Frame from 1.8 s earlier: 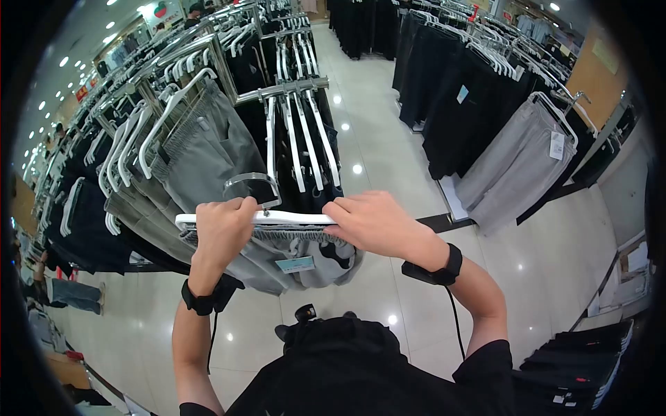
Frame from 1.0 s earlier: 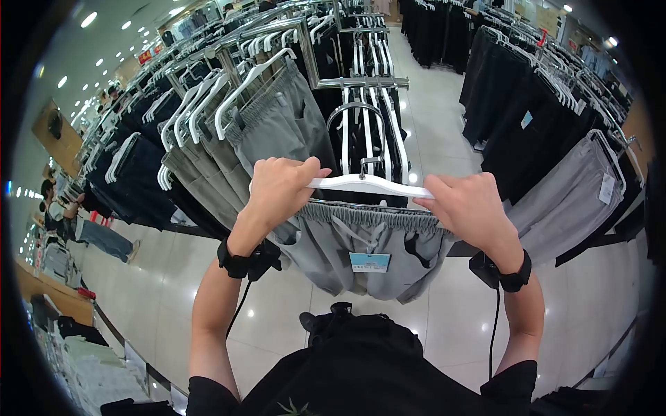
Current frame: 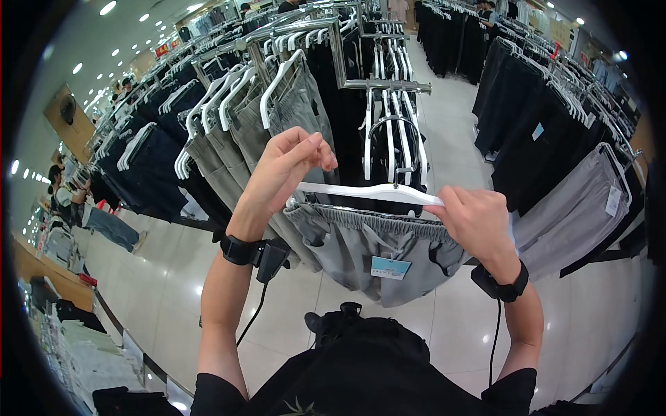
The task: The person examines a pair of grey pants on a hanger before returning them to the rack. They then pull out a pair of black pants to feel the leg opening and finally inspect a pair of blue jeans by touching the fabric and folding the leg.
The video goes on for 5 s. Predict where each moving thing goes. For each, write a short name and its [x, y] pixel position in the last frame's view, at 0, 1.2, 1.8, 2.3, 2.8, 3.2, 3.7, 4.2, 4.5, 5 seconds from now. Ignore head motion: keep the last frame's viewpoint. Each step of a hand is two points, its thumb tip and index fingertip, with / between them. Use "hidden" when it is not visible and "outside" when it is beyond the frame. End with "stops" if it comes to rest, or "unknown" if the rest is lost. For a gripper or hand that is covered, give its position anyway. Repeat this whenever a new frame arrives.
grey drawstring pants on white hanger: [377, 248] [403, 237] [399, 225] [407, 212] [413, 200] [411, 198] [396, 212] [395, 221] [386, 223] [378, 247]
left hand: [314, 133]/[310, 155] [332, 199]/[329, 187] [310, 224]/[311, 197] [323, 220]/[328, 212] [328, 234]/[329, 227] [321, 223]/[321, 228] [318, 233]/[311, 210] [315, 206]/[320, 212] [311, 209]/[306, 203] [349, 190]/[324, 177]
right hand: [429, 209]/[455, 208] [469, 177]/[487, 179] [483, 154]/[505, 155] [505, 124]/[524, 127] [524, 98]/[536, 97] [519, 100]/[533, 103] [503, 121]/[526, 128] [484, 141]/[511, 144] [469, 157]/[497, 156] [386, 190]/[419, 184]

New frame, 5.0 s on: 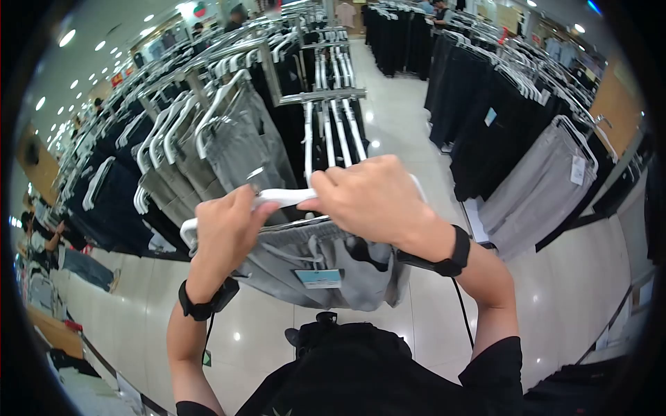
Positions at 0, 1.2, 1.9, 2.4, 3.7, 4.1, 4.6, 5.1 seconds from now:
grey drawstring pants on white hanger: [312, 260] [296, 240] [293, 239] [285, 234] [284, 236] [282, 241] [300, 247] [277, 265]
left hand: [279, 209]/[254, 200] [241, 181]/[206, 183] [227, 173]/[191, 177] [208, 172]/[176, 158] [203, 172]/[170, 157] [199, 171]/[168, 167] [224, 180]/[179, 190] [248, 213]/[206, 208]
right hand: [309, 205]/[342, 194] [355, 241]/[352, 240] [361, 247]/[357, 244] [366, 253]/[364, 250] [373, 281]/[377, 271] [392, 281]/[397, 277] [411, 215]/[406, 202] [338, 209]/[334, 161]

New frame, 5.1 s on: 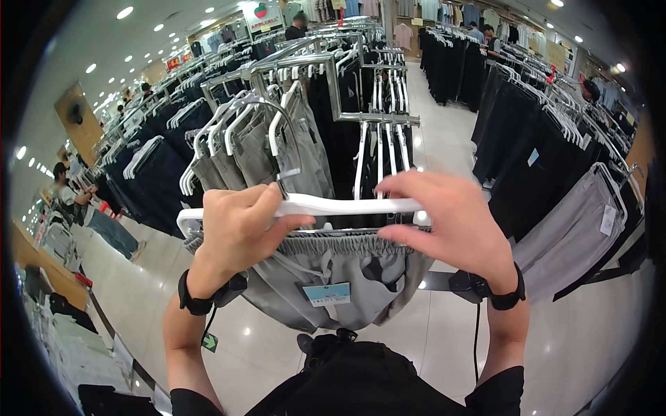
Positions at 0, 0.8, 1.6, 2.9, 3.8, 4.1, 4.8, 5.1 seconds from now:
grey drawstring pants on white hanger: [325, 270] [275, 254] [221, 222] [238, 218] [268, 236] [256, 228] [296, 210] [304, 210]
left hand: [305, 221]/[269, 209] [270, 234]/[248, 212] [222, 208]/[212, 191] [225, 192]/[234, 193] [263, 233]/[264, 238] [240, 238]/[255, 229] [262, 276]/[267, 272] [256, 276]/[257, 276]
right hand: [386, 232]/[390, 190] [316, 245]/[337, 220] [251, 228]/[262, 223] [288, 221]/[292, 221] [277, 212]/[290, 216] [277, 206]/[289, 211] [263, 126]/[315, 157] [298, 123]/[336, 161]

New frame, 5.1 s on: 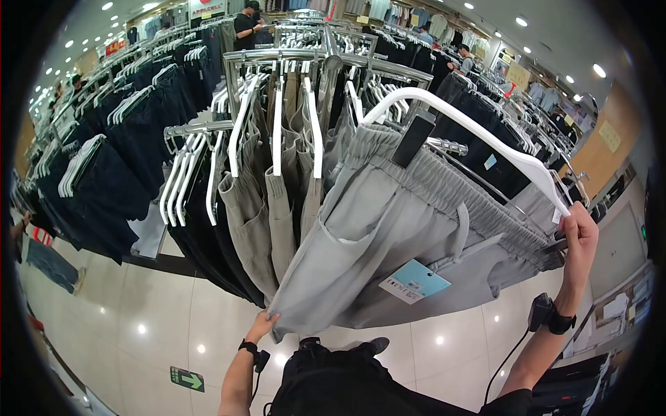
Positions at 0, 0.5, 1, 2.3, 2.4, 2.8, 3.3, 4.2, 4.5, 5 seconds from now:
grey drawstring pants on white hanger: [411, 244] [434, 229] [444, 232] [414, 292] [410, 300] [399, 309] [406, 311] [396, 312] [397, 308] [390, 308]
left hand: [279, 314]/[276, 312] [276, 332]/[274, 322] [263, 336]/[260, 327] [391, 271]/[391, 272] [409, 272]/[412, 275] [401, 273]/[414, 280] [394, 270]/[402, 276] [396, 275]/[399, 283] [391, 259]/[402, 278] [390, 300]/[384, 284]
right hand: [569, 213]/[566, 233] [596, 207]/[587, 224] [605, 207]/[597, 223] [514, 290]/[515, 298] [483, 305]/[480, 311] [465, 317]/[452, 294] [448, 318]/[442, 306] [436, 296]/[433, 306] [434, 288]/[432, 306] [432, 295]/[438, 307]

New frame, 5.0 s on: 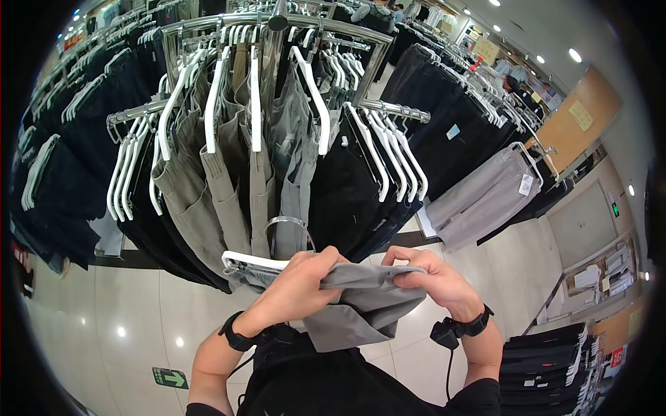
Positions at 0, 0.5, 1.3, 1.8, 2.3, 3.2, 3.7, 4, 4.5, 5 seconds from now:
grey drawstring pants on white hanger: [349, 296] [343, 286] [353, 263] [376, 263] [400, 250] [432, 262] [380, 197] [327, 168] [291, 164] [250, 167]
left hand: [347, 287]/[339, 269] [346, 265]/[329, 259] [282, 244]/[283, 239] [267, 262]/[267, 258] [271, 289]/[269, 279] [413, 191]/[392, 158] [492, 5]/outside unknown
right hand: [396, 280]/[405, 292] [389, 257]/[398, 274] [427, 226]/[425, 242] [460, 231]/[461, 221] [520, 220]/[531, 200] [517, 259]/[512, 189] [364, 287]/[368, 277] [355, 306]/[359, 299] [355, 304]/[357, 301] [369, 314]/[365, 318]

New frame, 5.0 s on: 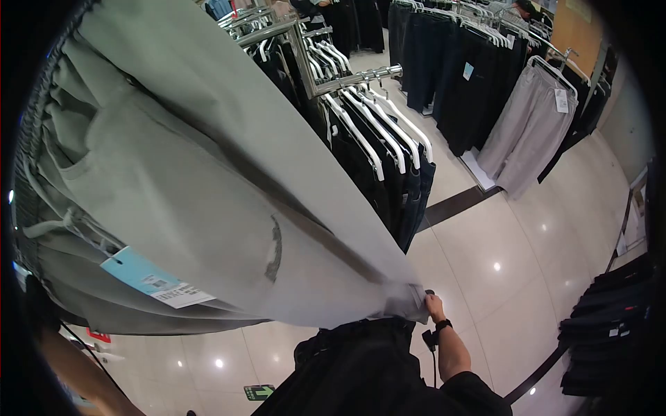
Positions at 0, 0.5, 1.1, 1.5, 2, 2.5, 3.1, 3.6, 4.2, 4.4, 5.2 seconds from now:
grey drawstring pants on white hanger: [208, 208] [260, 251] [308, 297] [295, 299] [315, 314] [318, 328] [320, 337] [318, 329] [319, 304] [314, 301] [308, 295]
right hand: [426, 296]/[424, 300] [423, 266]/[419, 267] [343, 277]/[346, 261] [319, 272]/[331, 261] [335, 281]/[327, 273] [336, 288]/[323, 294] [326, 313]/[324, 299] [336, 308]/[342, 311] [375, 289]/[370, 295] [368, 282]/[354, 289] [367, 257]/[355, 260]

